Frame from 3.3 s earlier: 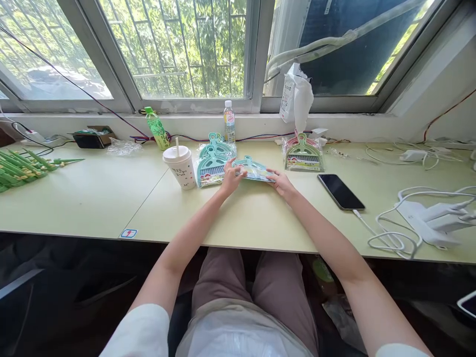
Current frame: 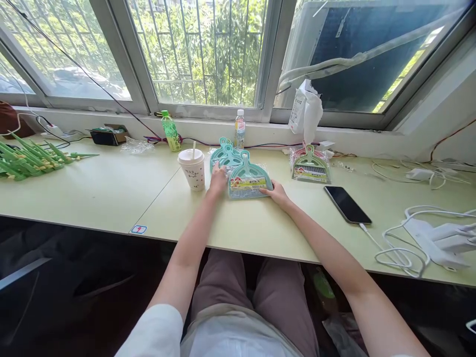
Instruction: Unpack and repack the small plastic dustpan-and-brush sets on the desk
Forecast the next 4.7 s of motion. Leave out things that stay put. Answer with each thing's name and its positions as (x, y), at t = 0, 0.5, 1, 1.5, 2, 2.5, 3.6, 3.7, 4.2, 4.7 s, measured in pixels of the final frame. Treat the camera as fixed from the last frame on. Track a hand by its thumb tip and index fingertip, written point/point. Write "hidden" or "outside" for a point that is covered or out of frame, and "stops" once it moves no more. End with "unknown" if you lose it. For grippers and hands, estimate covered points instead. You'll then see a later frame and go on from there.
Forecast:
teal dustpan-and-brush set: (248, 179) (239, 171) (230, 159) (225, 161) (228, 163) stops
green dustpan: (311, 165) (311, 165) (311, 165) (311, 165) (310, 166) (294, 173) (256, 164) (258, 163) (263, 166) (256, 170)
green brush with gray bristles: (311, 168) (311, 168) (311, 168) (311, 168) (310, 169) (295, 175) (257, 165) (258, 164) (264, 167) (258, 171)
colorful paper label: (311, 176) (311, 176) (311, 176) (311, 176) (314, 178) (301, 183) (261, 170) (262, 170) (267, 171) (260, 176)
clear plastic bag: (311, 164) (311, 164) (311, 164) (311, 164) (310, 165) (292, 171) (255, 160) (256, 160) (262, 162) (253, 165)
left hand: (229, 176)/(229, 167) (221, 172)/(223, 166) (239, 172)/(240, 169) (234, 177)/(235, 179) (233, 173)/(234, 173) (237, 173)/(239, 173) (244, 170)/(242, 166) (245, 171)/(243, 164) (251, 175)/(253, 170) (229, 164)/(232, 159)
right hand: (259, 189)/(262, 183) (253, 181)/(260, 175) (244, 169)/(252, 168) (258, 169)/(263, 164) (292, 179)/(297, 172) (273, 183)/(279, 183) (265, 174)/(264, 185) (269, 171)/(266, 182) (270, 172)/(269, 171) (263, 176)/(266, 178)

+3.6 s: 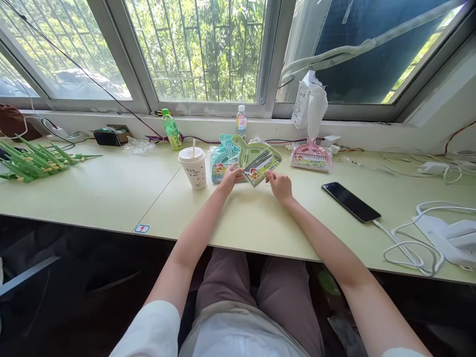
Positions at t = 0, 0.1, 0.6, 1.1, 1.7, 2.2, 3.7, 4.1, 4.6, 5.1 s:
green dustpan: (257, 161) (259, 159) (265, 163) (258, 167) (275, 162) (266, 168) (287, 158) (281, 159) (266, 170) (270, 184)
green brush with gray bristles: (259, 162) (260, 161) (266, 163) (260, 168) (277, 163) (268, 169) (287, 160) (282, 161) (267, 171) (270, 188)
colorful paper label: (263, 168) (264, 167) (269, 167) (262, 173) (281, 166) (273, 171) (292, 163) (286, 164) (273, 172) (307, 176)
clear plastic bag: (257, 157) (258, 156) (263, 158) (255, 162) (245, 149) (234, 152) (229, 152) stops
left hand: (246, 168)/(244, 163) (246, 169)/(245, 161) (252, 172)/(255, 167) (230, 162)/(233, 157) (238, 164)/(245, 167) (227, 158)/(239, 164) (235, 165)/(237, 158) (260, 175)/(266, 170) (256, 170)/(253, 169) (257, 172)/(257, 180)
right hand: (267, 171)/(266, 182) (271, 168)/(269, 179) (272, 168)/(272, 168) (266, 173)/(268, 175) (281, 168)/(282, 168) (274, 172)/(275, 172) (291, 166)/(294, 167) (287, 166)/(289, 166) (274, 174)/(275, 174) (314, 181)/(315, 179)

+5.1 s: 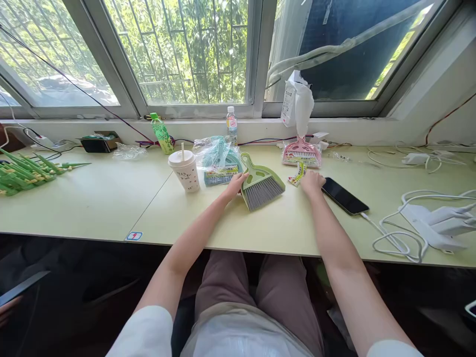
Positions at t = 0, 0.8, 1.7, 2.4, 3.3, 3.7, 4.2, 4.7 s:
green dustpan: (260, 183) (255, 185) (252, 185) (259, 192) (258, 196) stops
green brush with gray bristles: (261, 187) (256, 188) hidden (288, 187) stops
left hand: (248, 173)/(249, 180) (248, 171)/(250, 175) (239, 172)/(244, 174) (245, 177)/(245, 180) (235, 171)/(240, 179) (235, 171)/(239, 181) (239, 173)/(238, 184) (243, 181)/(239, 189)
right hand: (305, 178)/(306, 176) (260, 172)/(261, 167) unknown

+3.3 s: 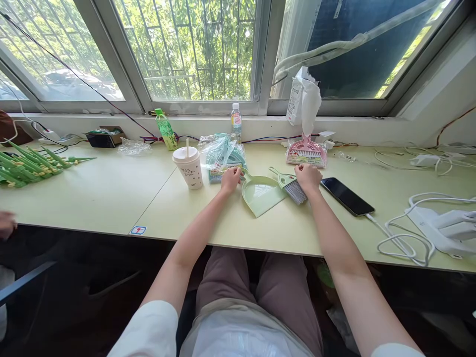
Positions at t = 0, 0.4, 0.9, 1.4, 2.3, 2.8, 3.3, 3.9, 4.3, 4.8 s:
green dustpan: (262, 194) (262, 194) (262, 194) (261, 195) (260, 196) (262, 197) (278, 199) stops
green brush with gray bristles: (292, 185) (292, 186) (291, 187) (292, 189) (293, 192) (282, 188) (281, 198) stops
left hand: (239, 168)/(243, 177) (239, 168)/(242, 178) (243, 170)/(241, 181) (246, 179)/(242, 186) (246, 178)/(243, 186) (248, 180)/(246, 188) (255, 188)/(264, 182) (256, 188)/(264, 187) (256, 189)/(265, 187) (258, 185)/(267, 181)
right hand: (298, 167)/(298, 171) (296, 170)/(297, 173) (287, 174)/(290, 178) (280, 180)/(283, 182) (276, 186)/(276, 186) (270, 181)/(273, 181) (267, 188)/(269, 186) (266, 191)/(269, 191) (266, 191)/(270, 190) (267, 187)/(272, 187)

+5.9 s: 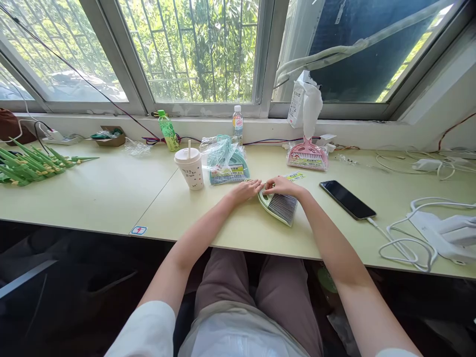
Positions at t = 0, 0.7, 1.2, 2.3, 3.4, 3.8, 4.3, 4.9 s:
green dustpan: (277, 204) (266, 187) (260, 181) (261, 178) (259, 174) (258, 174) (254, 174) (254, 176)
green brush with gray bristles: (279, 204) (267, 190) (262, 184) (262, 181) (257, 178) stops
colorful paper label: (295, 177) (295, 177) (292, 178) (286, 178) (254, 171) (255, 170) (258, 170) (254, 169)
left hand: (255, 189)/(263, 186) (260, 174)/(261, 169) (251, 178)/(248, 171) (256, 184)/(249, 168) (257, 177)/(248, 164) (257, 176)/(248, 163) (255, 174)/(245, 162) (255, 173)/(250, 167)
right hand: (263, 194)/(268, 194) (259, 174)/(261, 175) (284, 177)/(286, 172) (285, 175)/(287, 174) (257, 178)/(252, 169) (258, 176)/(255, 176) (258, 175)/(259, 168) (256, 174)/(262, 177)

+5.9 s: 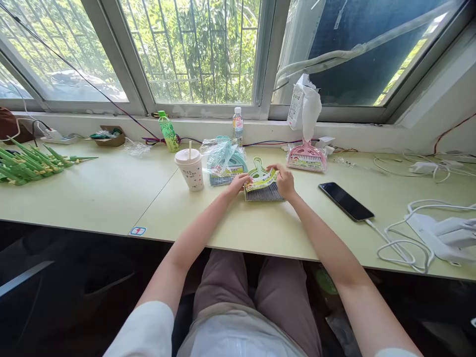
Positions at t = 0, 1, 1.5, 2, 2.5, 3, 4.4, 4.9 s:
green dustpan: (263, 184) (261, 183) (259, 179) (257, 171) (256, 169) (259, 169) (259, 170) (255, 171)
green brush with gray bristles: (263, 187) (261, 186) (259, 182) (257, 173) (257, 171) (260, 171) (259, 172) (256, 173)
left hand: (253, 180)/(249, 182) (255, 180)/(254, 177) (252, 181)/(253, 172) (251, 173)/(249, 166) (249, 172)/(247, 165) (254, 179)/(258, 174) (248, 177)/(256, 175) (242, 174)/(253, 172)
right hand: (278, 171)/(268, 168) (263, 179)/(262, 177) (266, 179)/(263, 176) unknown

